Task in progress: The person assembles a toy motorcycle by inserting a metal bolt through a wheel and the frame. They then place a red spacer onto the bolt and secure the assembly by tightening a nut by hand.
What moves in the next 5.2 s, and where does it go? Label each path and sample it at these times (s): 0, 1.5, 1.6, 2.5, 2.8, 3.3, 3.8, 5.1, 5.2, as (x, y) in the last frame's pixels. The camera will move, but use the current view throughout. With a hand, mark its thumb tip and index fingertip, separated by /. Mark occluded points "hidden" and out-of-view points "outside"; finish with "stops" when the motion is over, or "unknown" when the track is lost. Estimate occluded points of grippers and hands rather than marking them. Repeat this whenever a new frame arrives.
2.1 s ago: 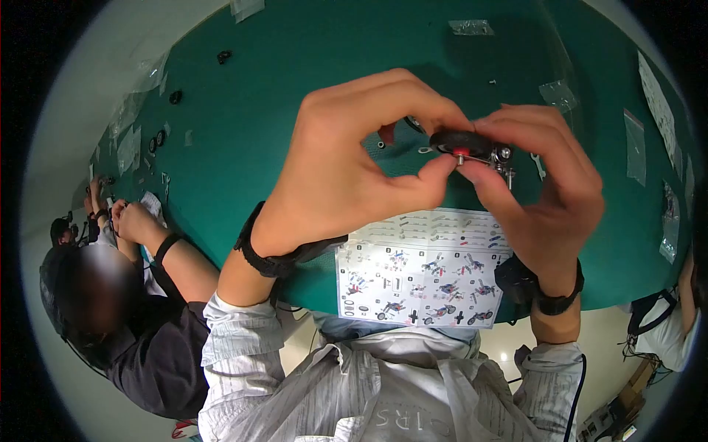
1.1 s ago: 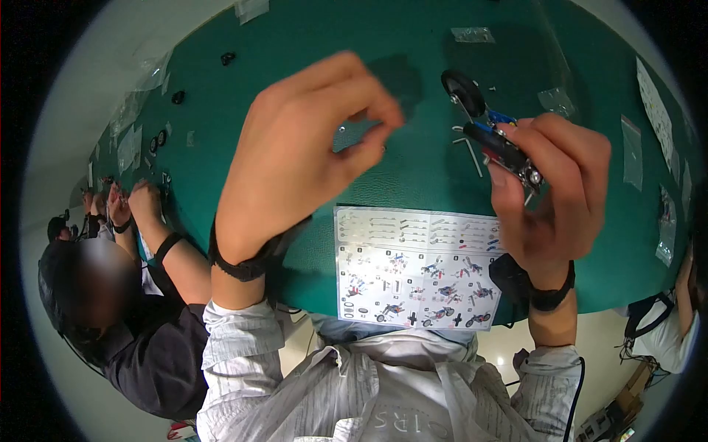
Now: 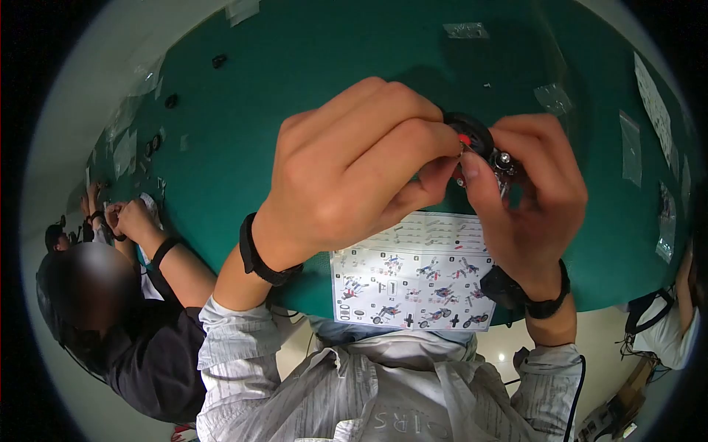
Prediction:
toy motorcycle assembly: (480, 149) (469, 162) (469, 163) (467, 161) (462, 165) (453, 177) (451, 186) stops
left hand: (428, 152)/(442, 137) (427, 150)/(451, 136) (427, 148)/(450, 135) (435, 150)/(449, 136) (432, 147)/(447, 136) (422, 164)/(437, 147) (424, 172)/(436, 157) (433, 183)/(426, 148) (430, 184)/(428, 152)
right hand: (475, 160)/(484, 138) (474, 153)/(478, 146) (475, 153)/(479, 146) (472, 150)/(475, 147) (469, 152)/(474, 145) (462, 167)/(466, 166) (460, 170)/(463, 167) (465, 170)/(466, 173) (463, 171)/(464, 174)

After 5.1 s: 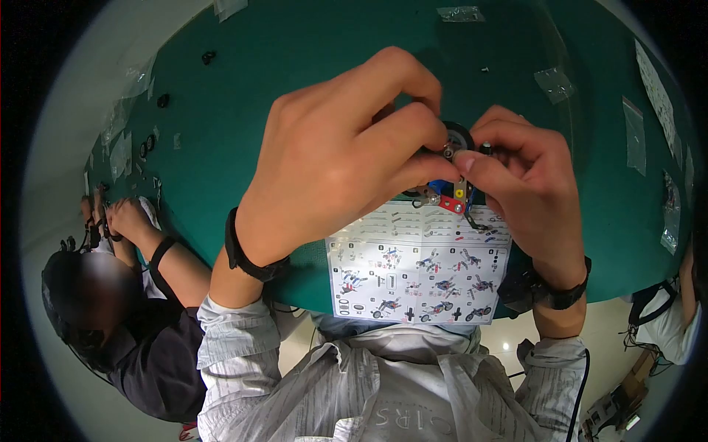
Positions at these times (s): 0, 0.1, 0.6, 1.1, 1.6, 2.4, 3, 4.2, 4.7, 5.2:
toy motorcycle assembly: (454, 180) (453, 181) (444, 192) (449, 192) (454, 194) (458, 164) (464, 147) (466, 126) (468, 125) (476, 126)
small metal nut: (448, 152) (448, 155) (442, 169) (447, 167) (448, 168) (453, 140) (455, 129) hidden hidden hidden
left hand: (430, 174)/(421, 137) (426, 175)/(423, 142) (413, 176)/(420, 141) (427, 177)/(433, 151) (422, 179)/(436, 149) (425, 155)/(426, 136) (416, 142)/(428, 124) (420, 124)/(424, 115) (434, 131)/(430, 123) (448, 144)/(436, 148)
right hand: (464, 159)/(465, 162) (462, 161)/(464, 164) (459, 177)/(461, 173) (463, 181)/(464, 170) (466, 180)/(469, 173) (465, 149)/(471, 144) (467, 143)/(475, 131) (467, 149)/(471, 110) (472, 146)/(477, 113) (473, 151)/(485, 121)

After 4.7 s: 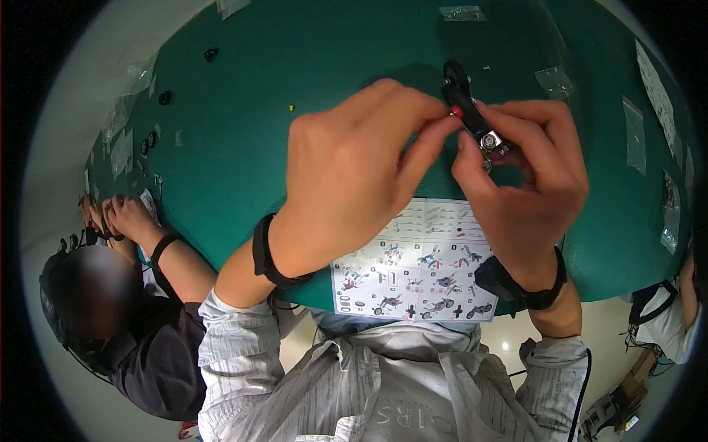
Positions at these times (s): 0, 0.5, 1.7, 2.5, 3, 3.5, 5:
toy motorcycle assembly: (469, 117) (477, 118) (471, 123) (476, 121) (479, 124) (480, 124) (459, 158)
left hand: (436, 123)/(431, 115) (449, 135)/(437, 140) (429, 131)/(431, 116) (431, 123)/(422, 116) (432, 129)/(425, 124) (434, 130)/(433, 119) (427, 143)/(436, 124)
right hand: (474, 138)/(478, 105) (475, 143)/(486, 112) (471, 145)/(477, 113) (474, 146)/(483, 118) (477, 147)/(491, 122) (479, 147)/(493, 123) (467, 152)/(472, 141)

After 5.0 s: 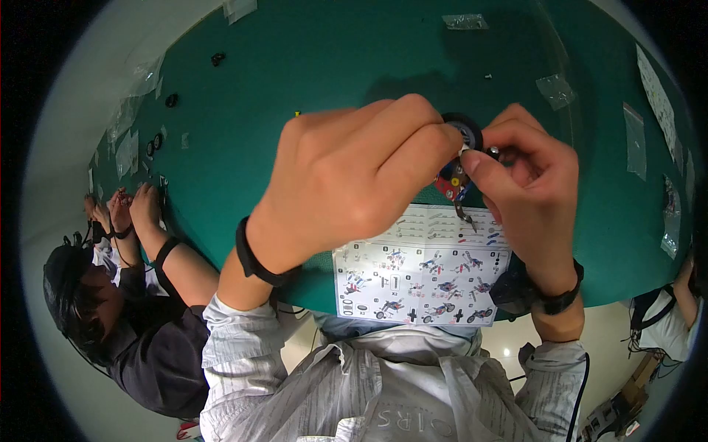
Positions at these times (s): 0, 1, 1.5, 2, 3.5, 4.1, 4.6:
toy motorcycle assembly: (459, 168) (453, 181) (453, 180) (454, 178) (472, 155) (463, 119) (442, 86)
left hand: (428, 154)/(437, 136) (426, 177)/(437, 153) (442, 171)/(452, 147) (436, 165)/(443, 140) (436, 144)/(449, 123) (445, 109)/(443, 82) (393, 83)/(418, 55)
right hand: (467, 162)/(472, 151) (467, 169)/(469, 164) (469, 169)/(471, 164) (472, 171)/(473, 167) (478, 145)/(486, 143) (495, 166)/(484, 107) (488, 134)/(493, 121)

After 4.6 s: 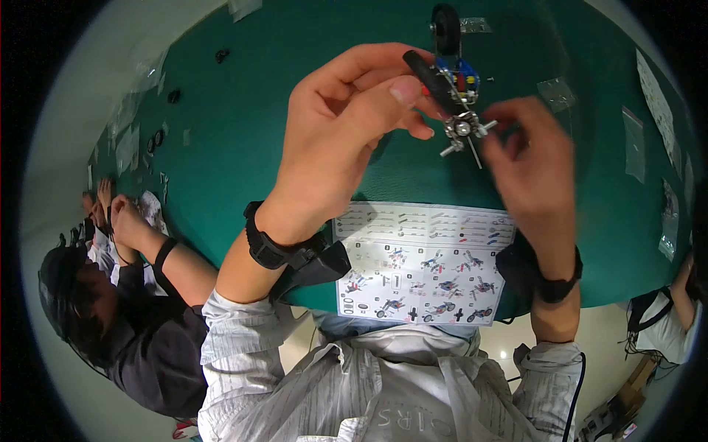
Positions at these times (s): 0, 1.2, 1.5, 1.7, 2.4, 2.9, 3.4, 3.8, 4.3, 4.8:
toy motorcycle assembly: (450, 88) (470, 126) (479, 131) (483, 134) (443, 100) (467, 125) (469, 127) (480, 132) (476, 137) (465, 130)
silver hex key: (475, 151) (509, 102) (496, 104) (506, 104) (539, 105) hidden hidden hidden hidden hidden
left hand: (404, 84)/(427, 58) (433, 126)/(446, 116) (455, 145)/(460, 123) (449, 153)/(458, 133) (417, 89)/(417, 56) (437, 107)/(445, 77) (436, 113)/(436, 74) (430, 112)/(450, 81) (451, 121)/(451, 112) (441, 111)/(448, 105)
right hand: (491, 136)/(495, 123) (513, 117)/(505, 107) (505, 117)/(494, 116) (498, 122)/(489, 124) (511, 116)/(517, 98) (488, 124)/(494, 116) (489, 124)/(499, 121) (512, 105)/(504, 113) (503, 107)/(500, 122) (500, 107)/(501, 126)

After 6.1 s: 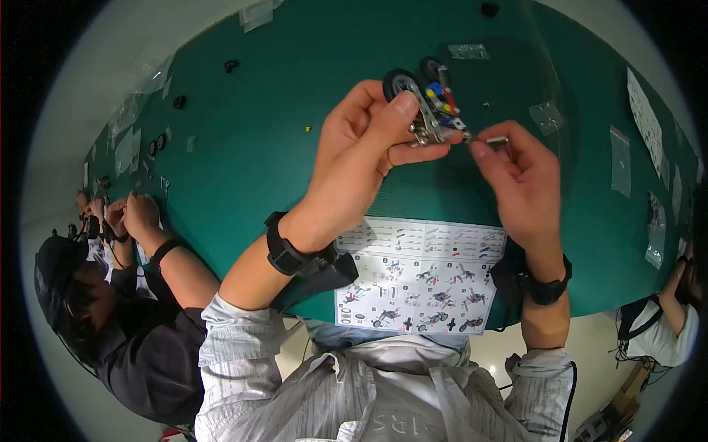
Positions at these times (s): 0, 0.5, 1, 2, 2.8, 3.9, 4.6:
toy motorcycle assembly: (429, 107) (429, 162) (427, 147) (430, 170) (445, 164) (453, 144) (460, 161)
silver hex key: (497, 140) (492, 156) (505, 145) hidden (496, 160) (510, 148) (487, 150)
left hand: (400, 91)/(424, 95) (441, 189)/(445, 137) (454, 172)/(443, 138) (453, 199)/(446, 135) (454, 194)/(429, 113) (435, 136)/(437, 135) (437, 144)/(448, 145)
right hand: (479, 147)/(478, 145) (488, 166)/(483, 178) (493, 154)/(485, 167) (478, 159)/(465, 171) (479, 169)/(466, 177) (503, 159)/(508, 149) (492, 153)/(496, 143)

